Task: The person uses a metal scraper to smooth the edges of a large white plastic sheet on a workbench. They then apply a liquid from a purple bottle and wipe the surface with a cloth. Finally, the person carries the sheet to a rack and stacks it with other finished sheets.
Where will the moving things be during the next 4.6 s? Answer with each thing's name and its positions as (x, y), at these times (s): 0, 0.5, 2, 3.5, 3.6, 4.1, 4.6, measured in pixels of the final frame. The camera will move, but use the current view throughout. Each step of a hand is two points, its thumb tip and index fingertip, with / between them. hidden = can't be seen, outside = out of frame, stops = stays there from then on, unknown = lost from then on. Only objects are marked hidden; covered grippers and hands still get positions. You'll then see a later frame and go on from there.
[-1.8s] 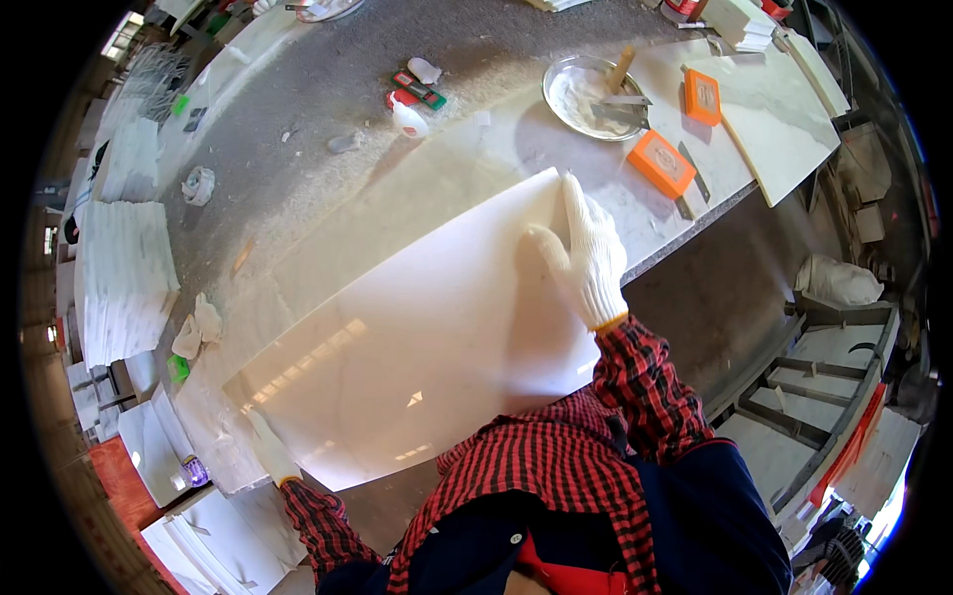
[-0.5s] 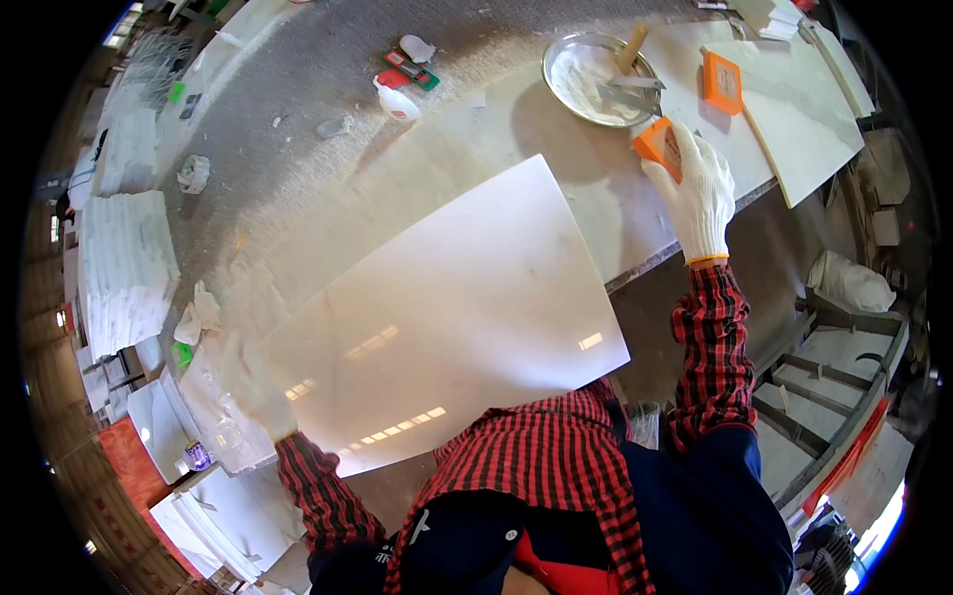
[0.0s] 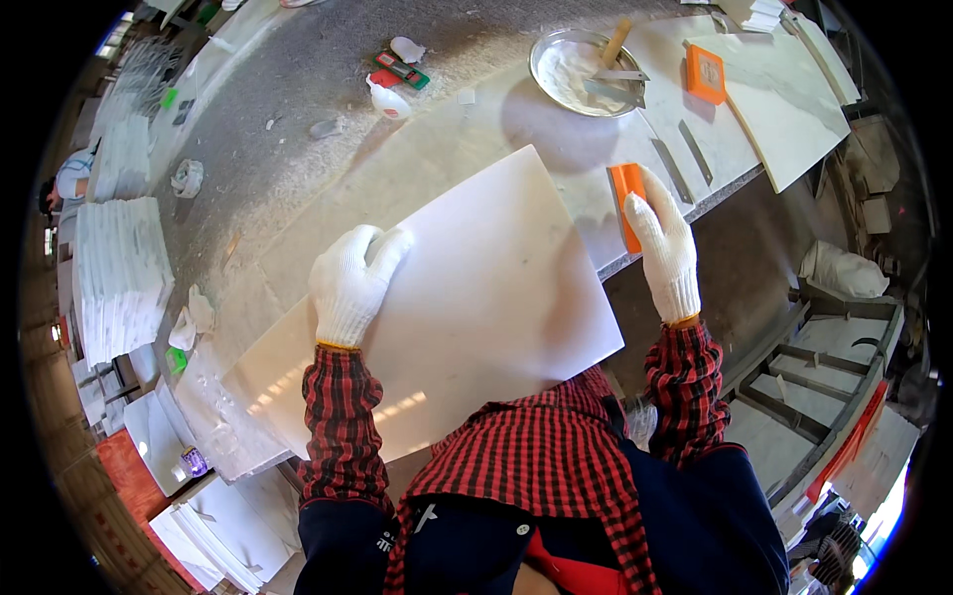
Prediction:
orange sanding block: (628, 204) (622, 170) (622, 170) (482, 127) (484, 130) (538, 190) (456, 80)
wooden stool with gray wrapped seat: (640, 421) (640, 421) (641, 443) (456, 475) stops
left hand: (403, 241)/(381, 247) (352, 250)/(342, 262) (356, 249)/(345, 258) (355, 258)/(344, 272) stops
right hand: (628, 200)/(642, 172) (664, 229)/(685, 196) (667, 429)/(667, 428) (501, 165)/(501, 108) (498, 160)/(495, 106) (541, 207)/(537, 153) (483, 87)/(427, 74)

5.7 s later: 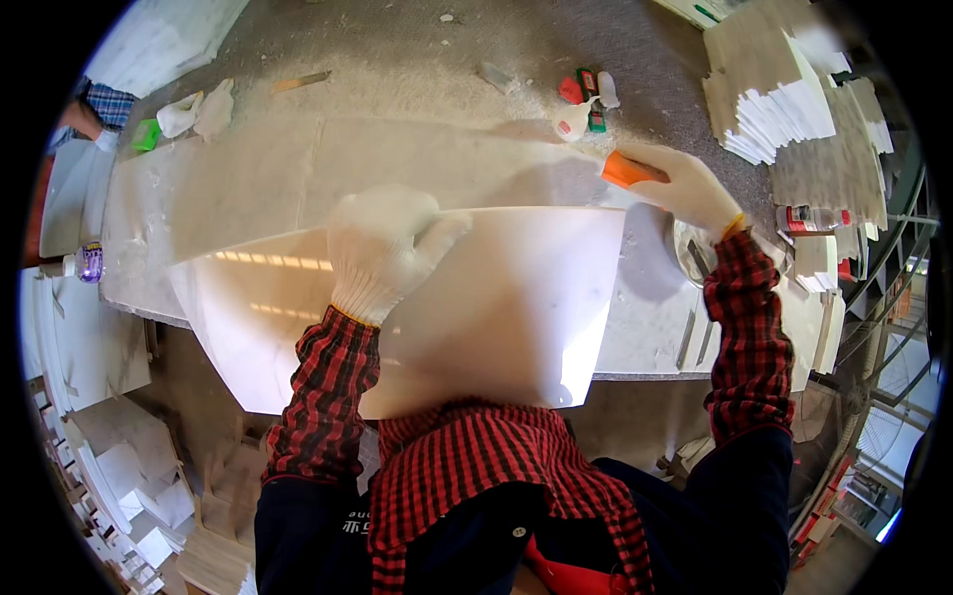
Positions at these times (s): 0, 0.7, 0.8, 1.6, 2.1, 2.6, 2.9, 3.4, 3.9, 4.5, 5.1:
large white marble slab: (424, 312) (374, 316) (367, 324) (409, 313) (417, 321) (423, 334) (422, 330) (421, 338) (440, 340) (459, 316) (452, 380)
orange sanding block: (631, 171) (658, 169) stops
left hand: (459, 223)/(429, 223) (310, 292)/(269, 264) (255, 339)/(215, 337) (230, 376)/(228, 371) (233, 382)/(231, 380) (227, 379)/(244, 377) (228, 377)/(244, 379) (228, 381)/(222, 381) (157, 332)/(165, 319) (166, 231)/(187, 218) (134, 310)/(150, 289)
right hand: (642, 184)/(629, 149) (581, 197)/(597, 199) (583, 196)/(597, 197) (646, 208)/(602, 207) (735, 236)/(672, 192) (726, 249)/(665, 225) (741, 241)/(677, 207) (647, 302)/(633, 305) (716, 323)/(701, 293) (697, 347)/(652, 316) (692, 367)/(645, 342)

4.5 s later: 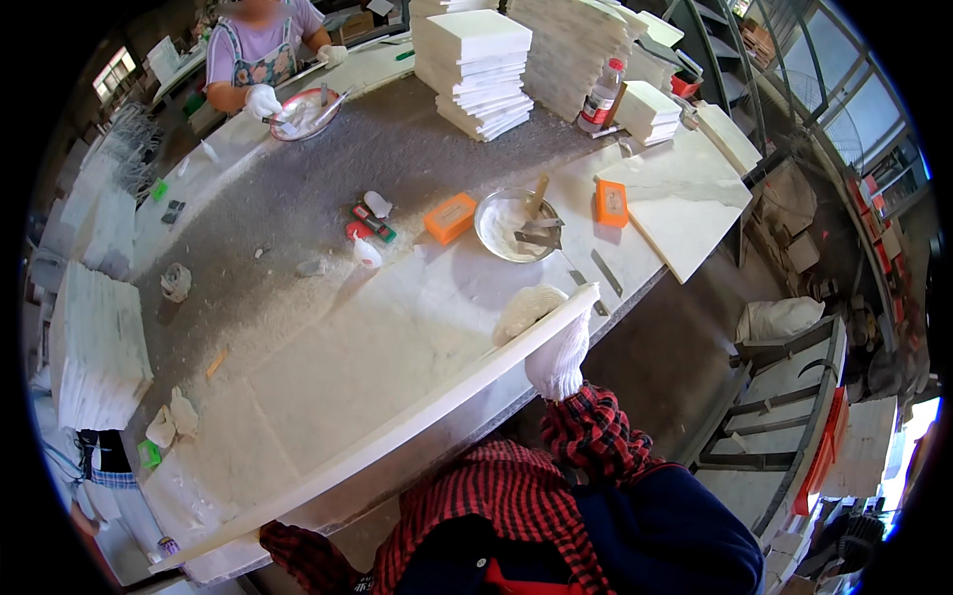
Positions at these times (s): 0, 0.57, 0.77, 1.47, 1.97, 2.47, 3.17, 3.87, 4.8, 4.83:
large white marble slab: (402, 428) (426, 469) (458, 478) (488, 493) (485, 435) (427, 440) (447, 386) (447, 362) (441, 454) (442, 458)
metal scraper blade: (587, 290) (587, 290) (587, 290) (587, 290) (587, 290) (587, 290) (582, 288) (593, 282) (555, 426) (562, 428)
left hand: (209, 499)/(216, 485) (220, 559)/(223, 542) (231, 594)/(231, 576) outside (465, 470)/(391, 441) (445, 419)/(414, 427) (416, 390)/(389, 394) (415, 361)/(369, 372) (381, 548)/(407, 527) (390, 554)/(406, 531)
right hand: (585, 295)/(528, 313) (582, 316)/(524, 338) (598, 338)/(542, 362) (605, 358)/(554, 381) (546, 286)/(523, 278) (550, 244)/(549, 241) (602, 330)/(590, 288) (622, 290)/(611, 276) (575, 362)/(552, 395) (582, 368)/(561, 403)

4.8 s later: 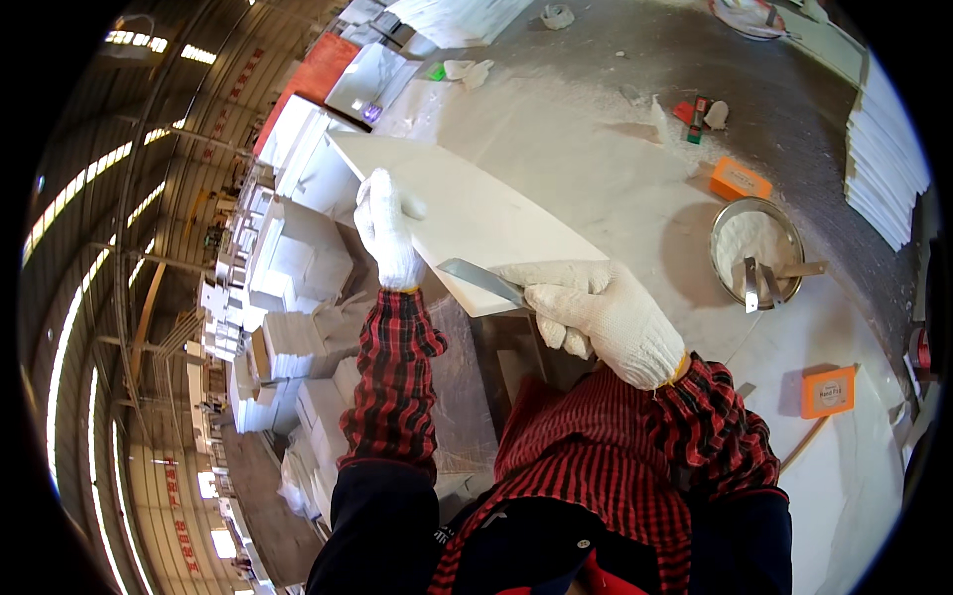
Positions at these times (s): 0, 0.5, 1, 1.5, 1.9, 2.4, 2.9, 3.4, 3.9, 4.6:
large white marble slab: (469, 213) (455, 220) (460, 231) (462, 236) (463, 234) (466, 226) (466, 225) (463, 224) (476, 225) (487, 176)
metal scraper blade: (482, 280) (482, 278) (471, 309) (465, 325) (469, 344) (465, 298) (470, 293) (453, 297) (450, 323) (631, 193)
left hand: (378, 181)/(402, 195) (377, 200)/(401, 212) (390, 214)/(407, 231) (382, 218)/(402, 237) (381, 212)/(403, 223) (374, 205)/(396, 213) (377, 206)/(392, 203) (379, 207)/(395, 203) (389, 174)/(412, 194) (475, 55)/(497, 106)
right hand: (540, 289)/(513, 282) (536, 280)/(506, 272) (524, 315)/(494, 305) (520, 338)/(493, 322) (521, 338)/(498, 329) (518, 315)/(489, 297) (520, 307)/(493, 293) (497, 312)/(474, 297) (512, 329)/(481, 313) (615, 242)/(636, 210)

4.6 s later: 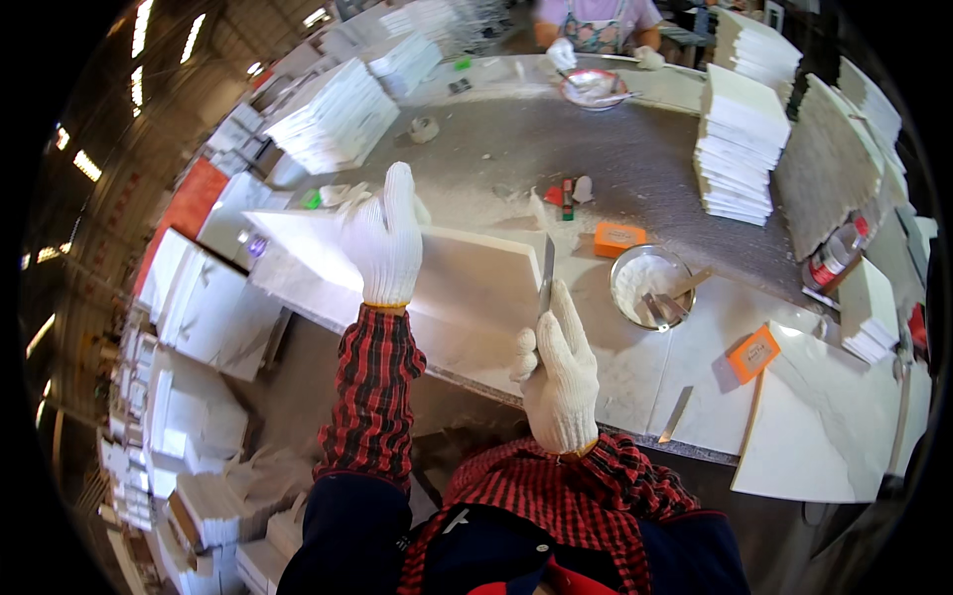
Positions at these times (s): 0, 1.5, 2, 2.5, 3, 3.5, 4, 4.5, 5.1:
large white marble slab: (417, 290) (368, 242) (368, 254) (400, 262) (419, 277) (417, 318) (443, 331) (454, 331) (431, 331)
metal scraper blade: (546, 275) hidden hidden hidden hidden (645, 394) stops
left hand: (399, 171)/(414, 221) (419, 217)/(413, 221) (434, 223)/(425, 221) (277, 232)/(253, 227) (288, 235)/(303, 235) (303, 263)/(313, 273) (309, 263)/(317, 264) (312, 265)/(320, 268) (315, 268)/(320, 271)
right hand: (550, 317)/(552, 288) (658, 380)/(679, 363) (605, 352)/(620, 331) (597, 308)/(607, 300) (584, 300)/(601, 301) (561, 335)/(557, 350) (478, 341)/(507, 318) (531, 357)/(577, 349) (527, 425)/(562, 427)

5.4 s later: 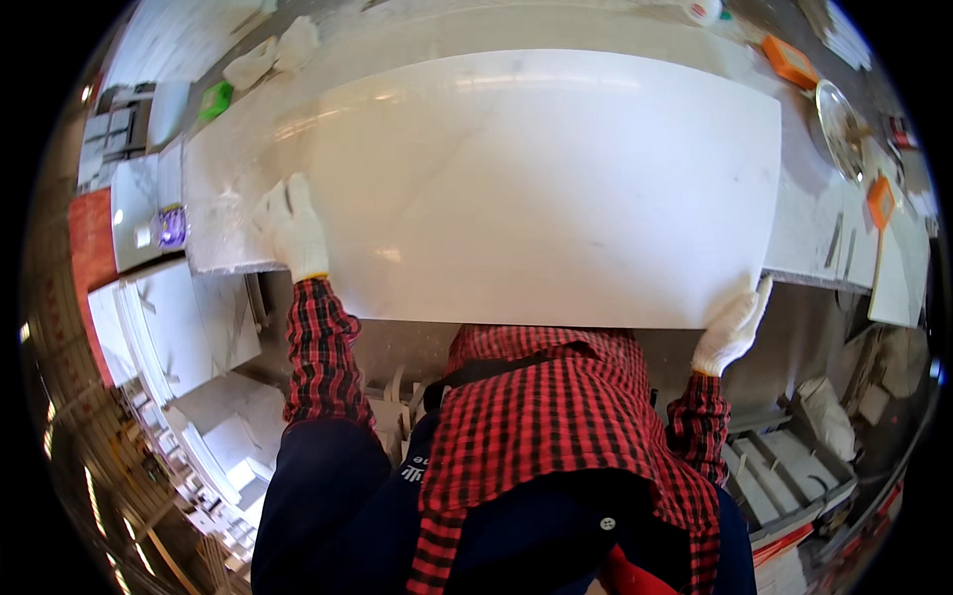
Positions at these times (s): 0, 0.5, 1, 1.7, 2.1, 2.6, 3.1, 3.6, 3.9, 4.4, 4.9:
large white marble slab: (536, 193) (516, 195) (500, 198) (523, 157) (504, 165) stops
wooden stool with gray wrapped seat: hidden hidden hidden hidden hidden (516, 425) (513, 420) (513, 410) (537, 420) (541, 439) (513, 449)
left hand: (301, 180)/(290, 183) (319, 201)/(276, 192) (325, 268)/(288, 264) (301, 258)/(294, 260) (311, 263)/(305, 269) (284, 293)/(294, 283) (308, 293)/(318, 288) (313, 304)/(325, 299) (312, 300)/(325, 296) (316, 315)/(333, 306) (343, 319)/(343, 310)
right hand: (757, 294)/(770, 280) (759, 291)/(770, 276) (761, 291)/(773, 274) (761, 258)/(722, 266) (748, 300)/(708, 277) (509, 339)/(525, 339) (497, 347)/(519, 333) (489, 355)/(508, 343) (494, 383)/(507, 375) (492, 383)/(505, 380) (499, 347)/(509, 341)

